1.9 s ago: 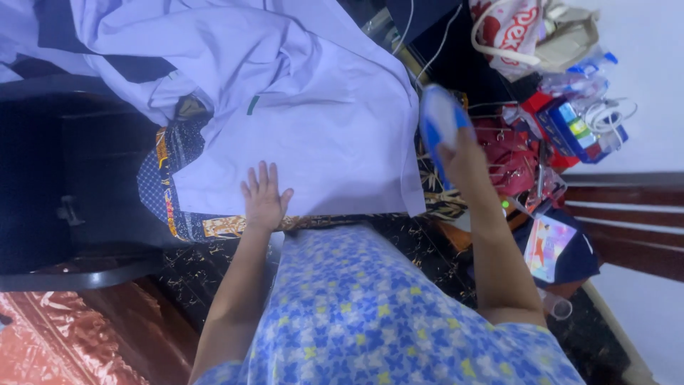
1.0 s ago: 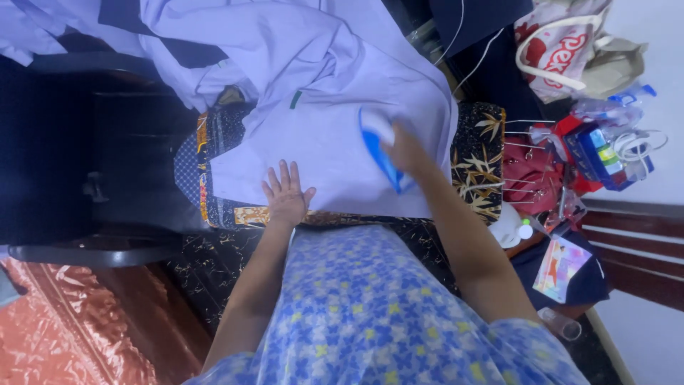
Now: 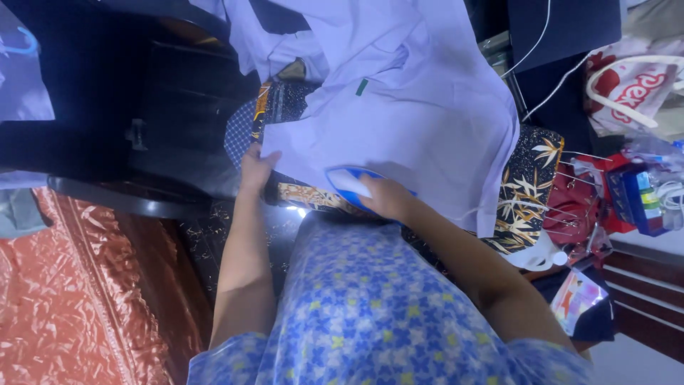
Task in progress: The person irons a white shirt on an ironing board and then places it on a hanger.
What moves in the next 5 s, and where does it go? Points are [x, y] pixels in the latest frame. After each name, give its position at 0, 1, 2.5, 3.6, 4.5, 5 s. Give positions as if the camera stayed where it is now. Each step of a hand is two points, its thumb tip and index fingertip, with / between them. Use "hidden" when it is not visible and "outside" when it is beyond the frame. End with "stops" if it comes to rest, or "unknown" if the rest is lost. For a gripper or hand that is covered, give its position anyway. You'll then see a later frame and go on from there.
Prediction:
blue and white iron: [363, 190] [297, 159] [327, 162] [374, 176] [460, 156] [400, 186]
white shirt with green tag: [401, 91] [411, 85] [416, 89] [404, 91] [409, 95] [411, 91]
left hand: [280, 154]/[273, 150] [260, 164]/[256, 159] [268, 164]/[259, 158] [277, 157]/[264, 154] [294, 155]/[288, 146] [281, 136]/[264, 127]
right hand: [361, 198]/[364, 186] [286, 162]/[293, 151] [318, 161]/[328, 148] [368, 182]/[372, 169] [465, 146]/[479, 130] [395, 190]/[398, 177]

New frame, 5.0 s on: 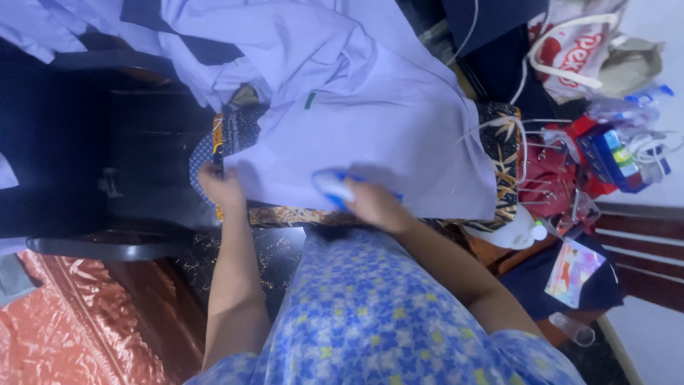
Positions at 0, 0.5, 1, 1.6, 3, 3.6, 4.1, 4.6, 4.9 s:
blue and white iron: [353, 192] [392, 159] [361, 161] [340, 165] [381, 157] [309, 152] [307, 152] [341, 153] [409, 156]
left hand: [230, 168]/[212, 163] [286, 156]/[272, 141] [273, 129]/[261, 132] [237, 119]/[237, 118] [271, 111]/[251, 110] [247, 122]/[237, 118] [239, 134]/[231, 130] [252, 140]/[237, 134] [263, 160]/[244, 152]
right hand: [348, 197]/[349, 184] [389, 155]/[400, 139] [355, 161]/[358, 144] [333, 166]/[336, 156] [380, 158]/[387, 143] [297, 160]/[305, 144] [291, 158]/[302, 137] [336, 159]/[345, 141] [407, 157]/[420, 144]

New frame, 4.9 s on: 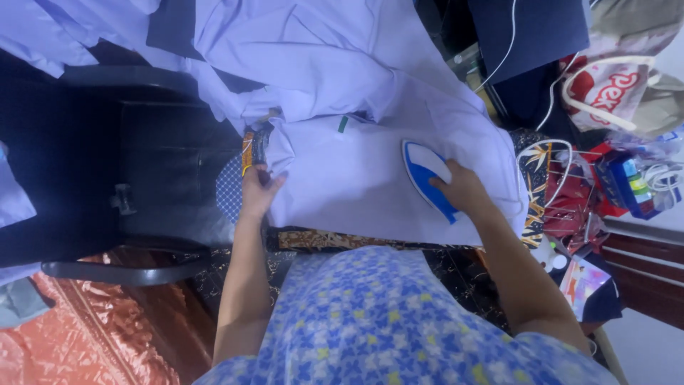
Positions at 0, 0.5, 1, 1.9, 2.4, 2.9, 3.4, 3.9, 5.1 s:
blue and white iron: [431, 178] [332, 176] [345, 208] [392, 214] [486, 213] [520, 209] [409, 214] [441, 214] [447, 151]
white shirt with green tag: [377, 118] [376, 118] [382, 119] [383, 118] [364, 119] [335, 121] [324, 120] [335, 109] [316, 94]
left hand: [282, 177]/[264, 169] [281, 188]/[264, 189] [268, 184]/[265, 186] [294, 194]/[282, 189] [273, 185]/[267, 183] [223, 200]/[219, 197] [216, 197]/[210, 195] [335, 152]/[340, 140] [418, 86]/[431, 80]
right hand: [429, 179]/[441, 165] [320, 184]/[327, 167] [337, 218]/[343, 205] [383, 222]/[392, 207] [483, 208]/[501, 197] [519, 212]/[531, 201] [406, 218]/[415, 204] [434, 212]/[446, 194] [443, 154]/[455, 146]

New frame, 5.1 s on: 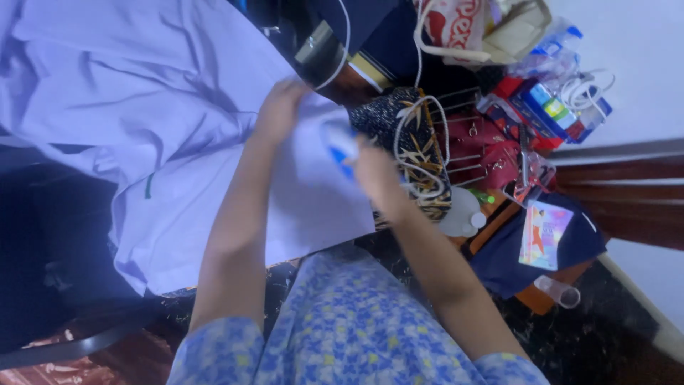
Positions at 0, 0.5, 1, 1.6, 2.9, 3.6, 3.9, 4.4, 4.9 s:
blue and white iron: [351, 158] [279, 177] [298, 163] [193, 203] [338, 209] [342, 242] [375, 162] [652, 86] outside
left hand: [297, 105]/[307, 95] [231, 231]/[217, 210] [151, 206]/[129, 199] [136, 193]/[129, 194] [236, 220]/[218, 199] [237, 222]/[219, 200] [237, 224]/[219, 202] [238, 221]/[217, 199] [234, 217]/[214, 197]
right hand: [347, 163]/[358, 150] [287, 180]/[283, 163] [324, 155]/[327, 137] [239, 199]/[237, 183] [358, 196]/[365, 187] [353, 224]/[352, 221] [382, 147]/[390, 135] [621, 89]/[650, 70] [650, 125]/outside

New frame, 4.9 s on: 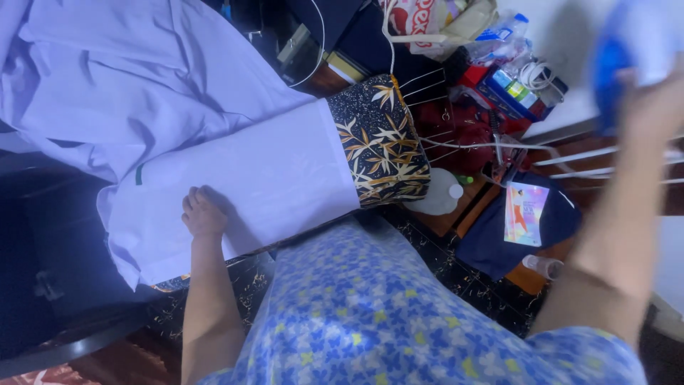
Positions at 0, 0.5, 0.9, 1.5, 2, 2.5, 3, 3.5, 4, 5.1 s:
blue and white iron: [636, 62] [415, 94] [379, 121] [373, 128] stops
white shirt with green tag: [192, 139] [192, 139] [191, 142] [182, 144] [186, 142] [200, 148] [207, 157] [199, 157] [185, 164] [184, 144]
left hand: [220, 208]/[200, 188] [203, 224]/[185, 209] [149, 254]/[121, 253] [110, 227]/[97, 230] [116, 219]/[117, 217] [156, 241]/[169, 232] [149, 263]/[162, 260] [161, 261]/[156, 264] [115, 221]/[140, 208] [141, 193]/[136, 183]
right hand: [599, 87]/[633, 69] [403, 109]/[403, 103] [367, 153]/[366, 136] [348, 168]/[352, 168] [396, 160]/[397, 163] [398, 183]/[391, 178] [390, 193]/[390, 194] [374, 197]/[379, 194] [267, 119]/[277, 107] [278, 102]/[286, 98]

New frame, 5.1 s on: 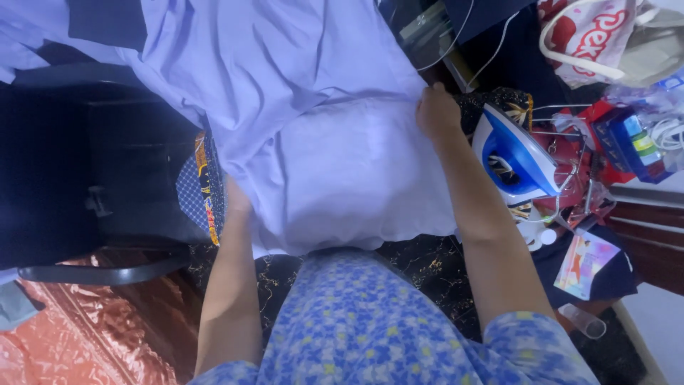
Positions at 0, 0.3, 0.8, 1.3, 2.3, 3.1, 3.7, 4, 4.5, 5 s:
blue and white iron: [513, 160] [513, 160] [513, 160] [513, 160] [532, 164] [450, 171] [441, 202] [492, 160] [388, 169] [364, 180]
white shirt with green tag: [315, 123] [319, 125] [336, 132] [342, 147] [335, 137] [335, 137] [335, 137] [335, 137] [335, 137] [317, 134]
left hand: [256, 160]/[251, 146] [240, 169]/[229, 157] [276, 206]/[261, 195] [252, 221]/[248, 215] [348, 208]/[340, 179] [335, 209]/[313, 174] [334, 208]/[312, 173] [334, 208]/[311, 174] [331, 208]/[309, 175] [226, 203]/[215, 192]
right hand: [418, 102]/[427, 100] [460, 86]/[464, 81] [458, 221]/[471, 209] [487, 219]/[489, 222] [496, 183]/[512, 179] [455, 169]/[464, 161] [447, 197]/[461, 186] [500, 150]/[518, 141] [389, 170]/[390, 152] [359, 180]/[360, 163]

